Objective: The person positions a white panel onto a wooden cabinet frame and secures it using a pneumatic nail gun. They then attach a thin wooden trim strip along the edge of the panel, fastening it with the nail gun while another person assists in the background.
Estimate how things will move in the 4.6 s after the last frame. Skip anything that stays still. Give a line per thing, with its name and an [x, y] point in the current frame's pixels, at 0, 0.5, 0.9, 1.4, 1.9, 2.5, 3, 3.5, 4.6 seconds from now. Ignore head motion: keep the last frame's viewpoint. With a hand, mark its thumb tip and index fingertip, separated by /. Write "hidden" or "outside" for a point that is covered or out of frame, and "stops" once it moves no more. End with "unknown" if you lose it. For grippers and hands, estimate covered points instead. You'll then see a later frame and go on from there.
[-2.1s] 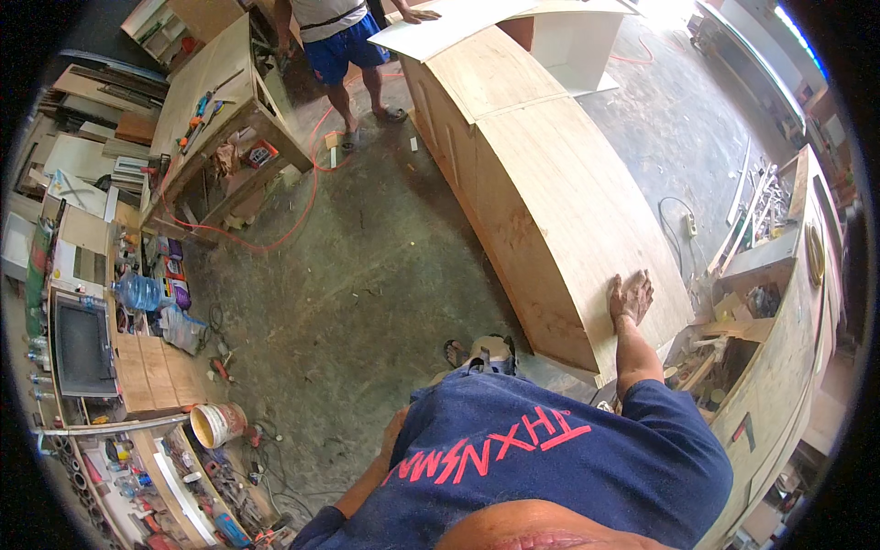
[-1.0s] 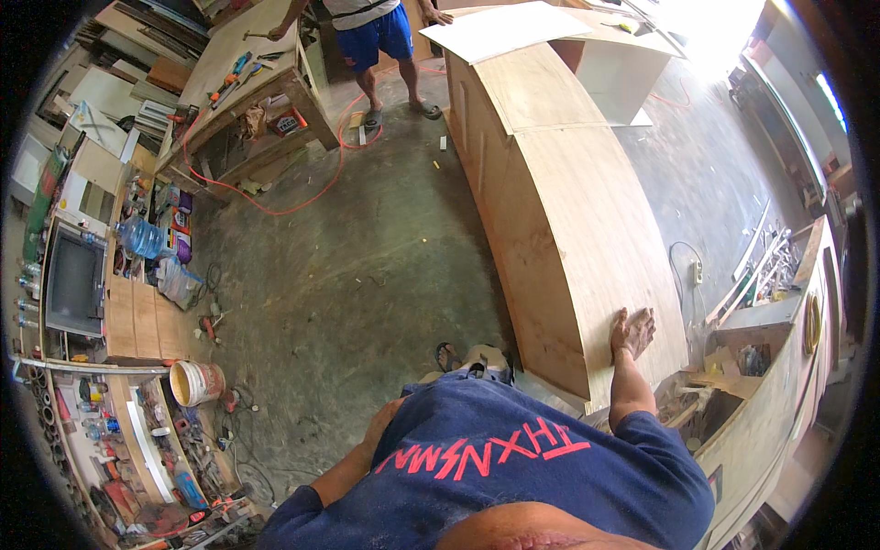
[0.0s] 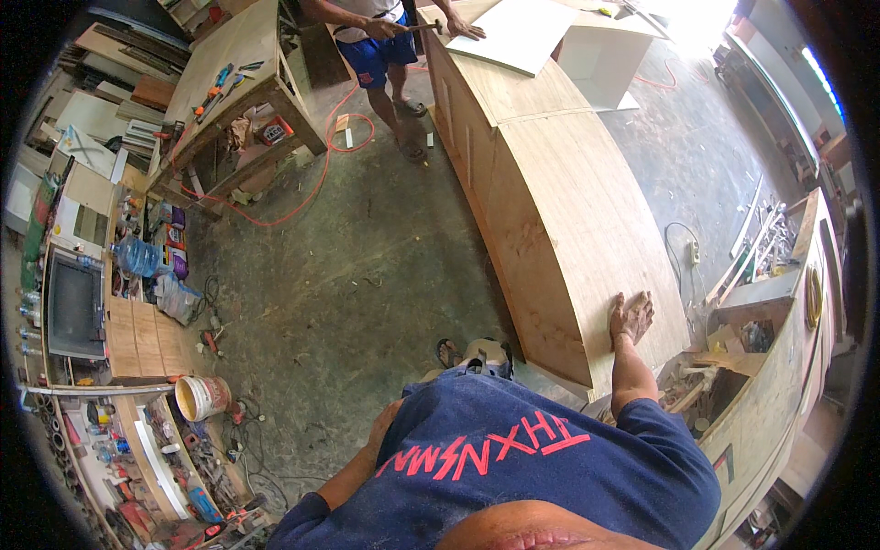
left hand: [408, 422]/[410, 400] [403, 417]/[407, 401] [405, 418]/[410, 400] [394, 406]/[410, 400] [396, 411]/[409, 400] [397, 410]/[409, 401] [401, 411]/[405, 398] [399, 412]/[399, 394] [412, 416]/[403, 389]

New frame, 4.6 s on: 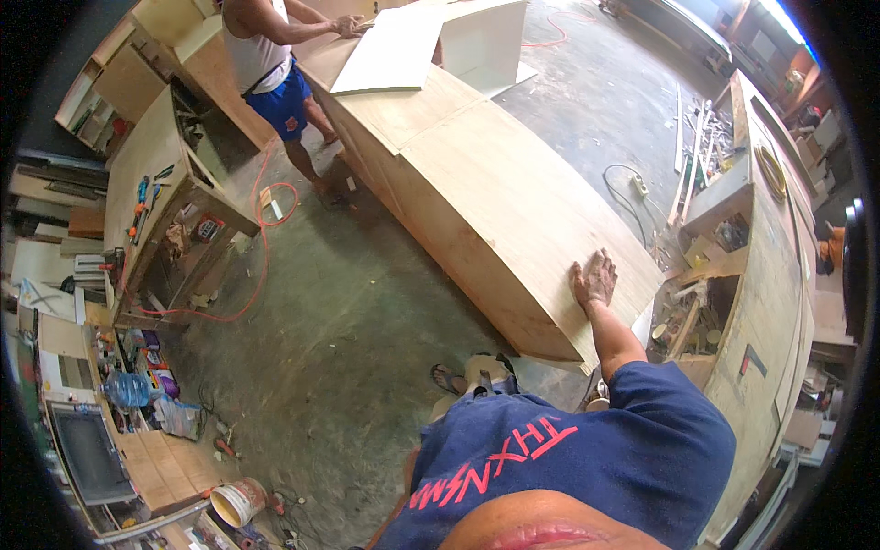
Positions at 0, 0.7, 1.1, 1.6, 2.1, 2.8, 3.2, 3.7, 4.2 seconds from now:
left hand: [426, 452]/[408, 431] [503, 418]/[482, 375] [585, 324]/[569, 294] [589, 332]/[565, 301] [579, 351]/[552, 321] [642, 170]/[622, 177] [628, 150]/[616, 160] [598, 47]/[592, 51] [636, 117]/[638, 126]
right hand: [577, 265]/[600, 251] [603, 293]/[615, 277] [658, 347]/[660, 339] [671, 350]/[664, 362] [704, 268]/[701, 281] [685, 188]/[687, 200] [679, 135]/[680, 145] [656, 108]/[658, 112] [610, 32]/[612, 35]

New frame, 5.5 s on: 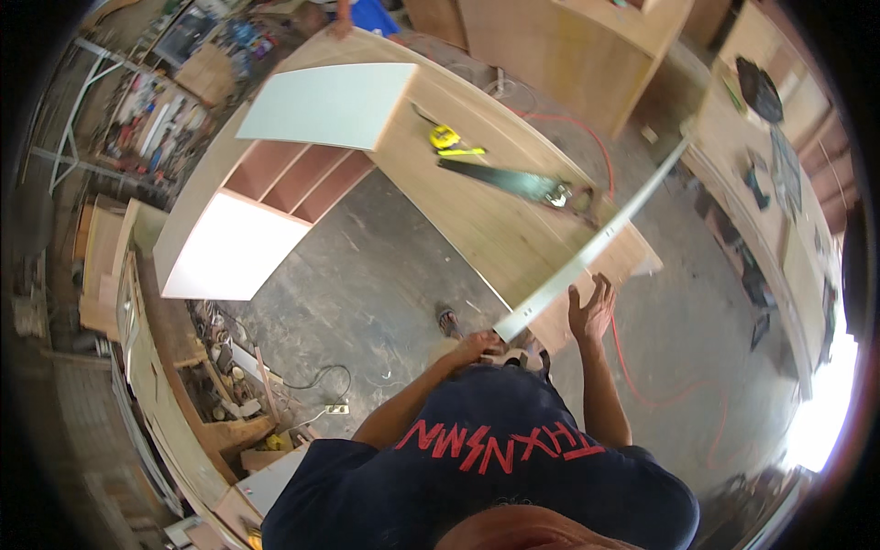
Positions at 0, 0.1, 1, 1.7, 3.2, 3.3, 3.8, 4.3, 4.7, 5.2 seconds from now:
long white trim strip: [594, 247] [592, 248] [602, 239] [603, 251] [602, 208] stops
left hand: [497, 336]/[503, 342] [499, 335]/[505, 341] [436, 319]/[436, 317] [389, 353]/[386, 359] [295, 93]/[292, 91] [296, 84]/[293, 82] [302, 25]/[295, 27] [306, 38]/[304, 35] [310, 101]/[311, 78] [308, 101]/[308, 77]
right hand: [574, 289]/[596, 278] [553, 284]/[587, 269] [553, 283]/[588, 264] [569, 285]/[600, 267] [378, 156]/[408, 145] [378, 153]/[408, 145] [384, 155]/[414, 147] [376, 152]/[410, 147] [381, 155]/[412, 147] [380, 159]/[416, 149]

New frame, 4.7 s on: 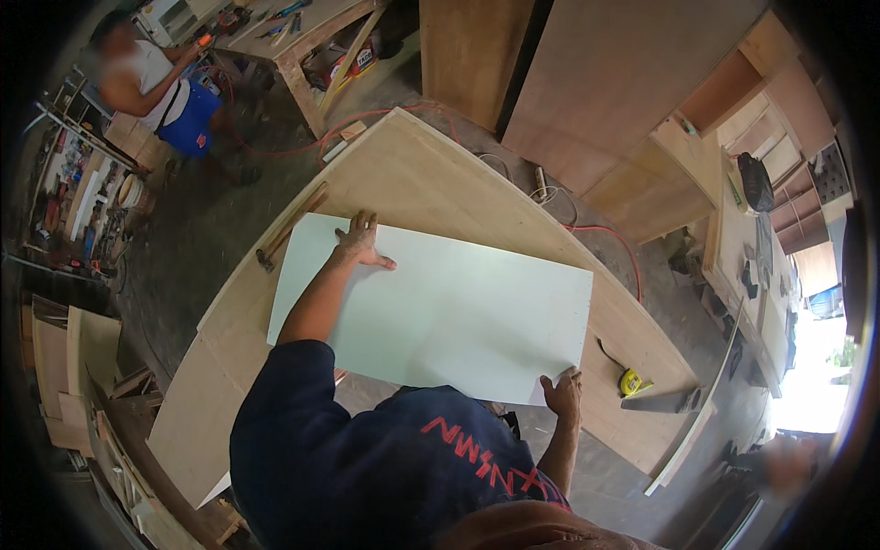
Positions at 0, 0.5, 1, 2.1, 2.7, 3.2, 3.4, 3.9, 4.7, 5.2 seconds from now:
blue-handled pincers: hidden hidden hidden hidden [342, 176] [329, 167] [365, 186] [555, 438] [624, 526] [686, 453]
left hand: [391, 271]/[371, 214] [391, 274]/[369, 214] [391, 273]/[369, 213] [314, 187]/[296, 198] [357, 177]/[339, 185] [355, 166]/[360, 166] [365, 171]/[371, 180] [538, 438]/[537, 437] [651, 461]/[656, 444] [653, 461]/[676, 431]
right hand: [544, 381]/[577, 368] [540, 383]/[577, 367] [539, 383]/[577, 368] [542, 380]/[578, 368] [544, 383]/[579, 368] [534, 377]/[568, 362] [539, 380]/[571, 373] [572, 453]/[606, 434] [615, 530]/[609, 533] [677, 466]/[674, 467]

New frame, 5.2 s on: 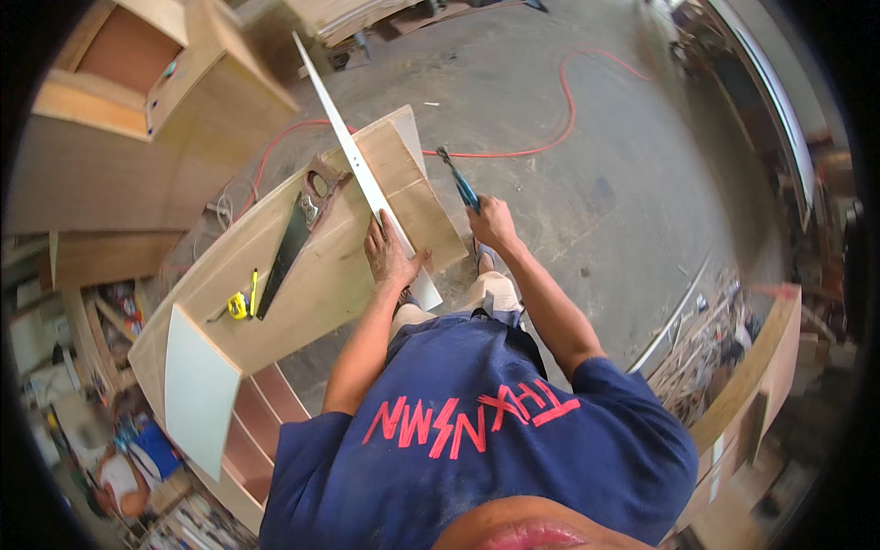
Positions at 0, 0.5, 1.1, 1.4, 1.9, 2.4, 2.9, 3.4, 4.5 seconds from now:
blue-handled pincers: [459, 183] [417, 150] [415, 151] [415, 149] [421, 133] [424, 131] [421, 158] [420, 156] [426, 152]
right hand: [471, 208]/[476, 210] [426, 172]/[434, 175] [424, 173]/[432, 175] [422, 166]/[430, 164] [433, 146]/[445, 151] [441, 137]/[455, 139] [424, 166]/[433, 175] [421, 165]/[433, 174] [430, 151]/[438, 171]

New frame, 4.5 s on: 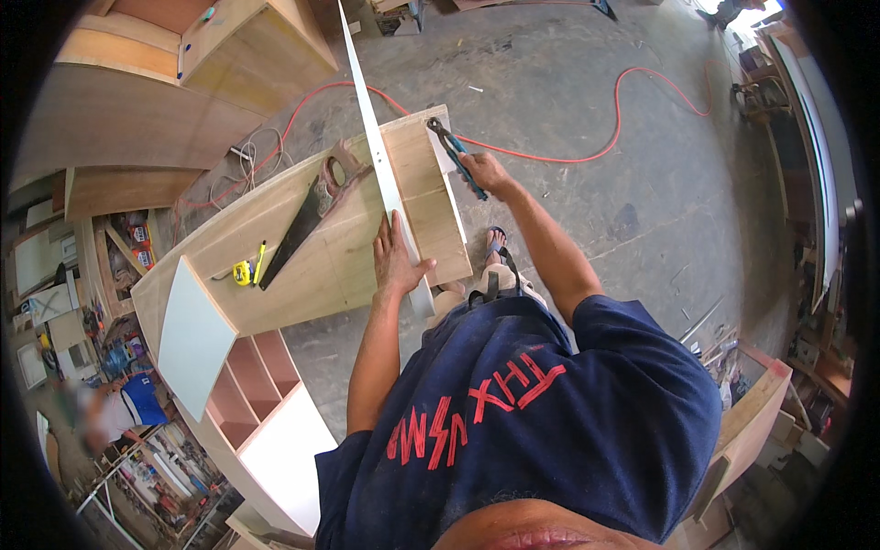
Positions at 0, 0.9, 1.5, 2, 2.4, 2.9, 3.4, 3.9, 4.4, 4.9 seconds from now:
white laminated panel: [194, 337] [194, 337] [194, 337] [194, 337] [194, 337] [194, 337] [194, 337] [198, 355] [202, 387] [253, 452]
blue-handled pincers: [457, 155] [467, 140] [544, 159] [590, 283] [590, 265] [529, 195] [327, 285] [315, 279] stops
left hand: [431, 263]/[390, 213] [423, 144]/[405, 119] [425, 126]/[418, 116] [420, 123]/[422, 120] [429, 120]/[415, 112] [335, 290]/[332, 288] [253, 361]/[264, 355] [225, 360]/[229, 346] [222, 408]/[223, 403] [280, 487]/[275, 472]
right hand: [460, 155]/[465, 177] [470, 138]/[484, 157] [552, 163]/[566, 182] [591, 285]/[590, 301] [589, 273]/[586, 287] [542, 203]/[533, 211] [351, 286]/[340, 267] [348, 282]/[339, 257] [329, 309]/[324, 296] [294, 385]/[305, 387]

